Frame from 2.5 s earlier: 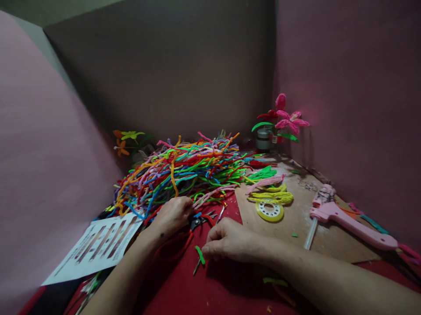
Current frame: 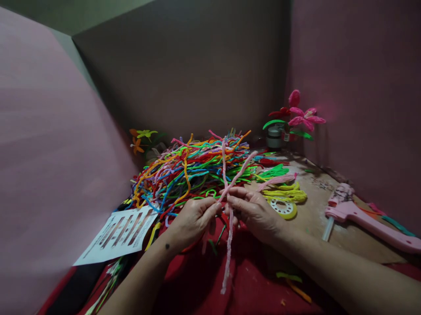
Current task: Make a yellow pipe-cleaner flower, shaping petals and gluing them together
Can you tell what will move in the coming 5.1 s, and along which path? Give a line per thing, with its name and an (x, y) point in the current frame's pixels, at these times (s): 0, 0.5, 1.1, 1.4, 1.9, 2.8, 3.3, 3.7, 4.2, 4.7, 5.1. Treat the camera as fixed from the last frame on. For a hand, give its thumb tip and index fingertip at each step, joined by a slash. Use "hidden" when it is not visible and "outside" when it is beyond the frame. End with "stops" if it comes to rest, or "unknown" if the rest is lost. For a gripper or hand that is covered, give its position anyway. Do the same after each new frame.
light pink pipe cleaners: (227, 191) (231, 194) (236, 194) (224, 207) (222, 215) (218, 210) (221, 208) (219, 207) (218, 208) (213, 210) (212, 202)
left hand: (221, 206)/(221, 220) (225, 211)/(218, 225) (236, 224)/(246, 214) (216, 194)/(219, 194) (214, 189)/(215, 179) (195, 182)/(198, 184) (200, 185)/(202, 187) (199, 185)/(200, 189) (199, 185)/(200, 188) (202, 179)/(199, 185) (201, 180)/(196, 188)
right hand: (229, 198)/(223, 197) (230, 194)/(224, 198) (232, 197)/(229, 188) (227, 206)/(225, 211) (220, 213)/(218, 222) (228, 196)/(220, 205) (228, 209)/(228, 205) (229, 225)/(220, 204) (228, 209)/(225, 202) (226, 222)/(218, 220) (232, 227)/(215, 201)

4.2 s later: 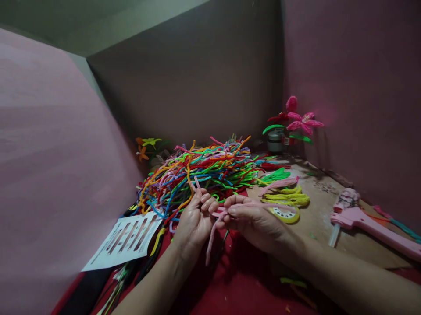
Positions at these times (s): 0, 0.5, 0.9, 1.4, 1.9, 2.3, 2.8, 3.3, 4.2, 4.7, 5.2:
light pink pipe cleaners: (220, 213) (215, 214) (214, 206) (224, 204) (231, 191) (237, 190) (242, 191) (240, 193) (220, 217) (225, 231) (189, 200)
left hand: (201, 190)/(202, 193) (204, 185)/(201, 190) (203, 185)/(199, 193) (201, 187)/(201, 189) (238, 191)/(234, 195) (234, 194)/(229, 202) (241, 199)/(237, 206) (238, 201)/(234, 208) (191, 179)/(183, 190) (178, 171)/(175, 185) (147, 147)/(151, 153)
right hand: (229, 213)/(226, 206) (228, 226)/(220, 224) (233, 230)/(216, 205) (235, 189)/(227, 194) (224, 203)/(232, 219) (244, 184)/(239, 195) (248, 185)/(238, 183) (247, 186)/(237, 185) (282, 230)/(287, 253) (312, 311)/outside (343, 214)/(334, 257)

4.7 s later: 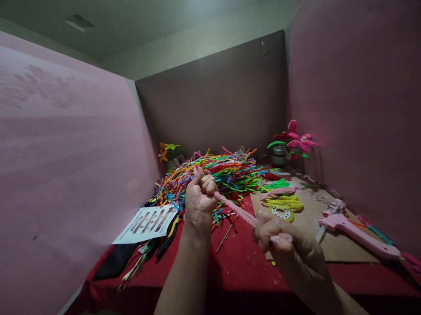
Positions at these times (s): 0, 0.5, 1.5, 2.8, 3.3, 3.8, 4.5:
light pink pipe cleaners: (234, 207) (210, 188) (232, 185) (210, 185) (232, 189) (234, 189) (236, 190)
left hand: (201, 169)/(199, 177) (187, 150)/(191, 153) (232, 185)/(234, 187) (210, 177)/(209, 178) (234, 188)/(236, 191) stops
right hand: (277, 234)/(264, 255) (307, 199)/(300, 225) (231, 184)/(235, 196) (241, 192)/(234, 199) (233, 195)/(234, 198) (237, 193)/(237, 198) (239, 194)/(238, 198)

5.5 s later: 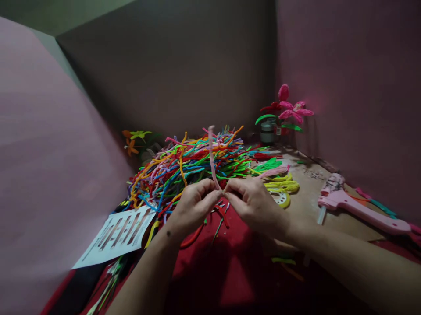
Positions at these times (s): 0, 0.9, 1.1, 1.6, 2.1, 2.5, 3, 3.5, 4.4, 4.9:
light pink pipe cleaners: (221, 192) (221, 192) (219, 190) (213, 186) (213, 188) (211, 191) (210, 190) (220, 208) (227, 204) (223, 200)
left hand: (222, 194)/(222, 200) (216, 194)/(222, 190) (218, 192)/(218, 198) (214, 187)/(211, 193) (212, 185)/(215, 190) (210, 186)/(209, 190) (207, 182)/(206, 187) (221, 194)/(217, 201) (216, 188)/(218, 190) (217, 187)/(216, 190)
right hand: (228, 194)/(230, 204) (222, 187)/(223, 197) (224, 195)/(227, 206) (219, 195)/(217, 203) (217, 200)/(218, 207) (218, 209)/(216, 209) (215, 200)/(220, 209) (221, 192)/(221, 195) (218, 199)/(222, 200) (218, 198)/(222, 200)

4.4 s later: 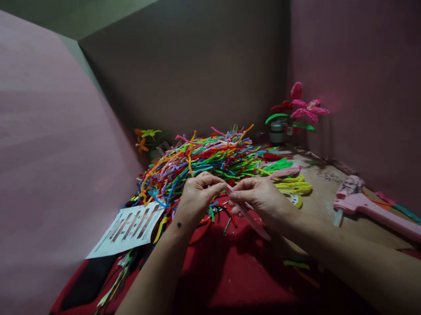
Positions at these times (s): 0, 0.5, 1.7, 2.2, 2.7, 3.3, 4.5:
light pink pipe cleaners: (238, 201) (234, 197) (231, 193) (232, 193) (233, 196) (230, 197) (228, 196)
left hand: (226, 185)/(228, 188) (228, 184)/(227, 187) (226, 182)/(226, 186) (229, 180)/(228, 187) (225, 176)/(226, 181) stops
right hand: (228, 196)/(232, 197) (229, 195)/(232, 197) (225, 196)/(230, 204) (226, 198)/(231, 208) (226, 203)/(229, 211) (230, 213)/(225, 211) (226, 202)/(225, 211)

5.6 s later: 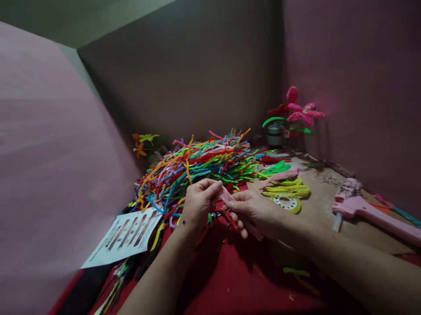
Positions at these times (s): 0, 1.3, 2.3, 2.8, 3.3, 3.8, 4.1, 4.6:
left hand: (223, 181)/(221, 190) (213, 178)/(214, 186) (222, 182)/(222, 190) (229, 187)/(228, 190) (227, 188)/(223, 194) (228, 187)/(230, 191) (229, 187)/(228, 192) (227, 189)/(222, 195)
right hand: (225, 203)/(225, 210) (225, 210)/(228, 222) (224, 202)/(226, 211) (225, 199)/(228, 210) (223, 199)/(230, 213) (227, 197)/(230, 208) (228, 199)/(230, 210) (224, 200)/(229, 211)

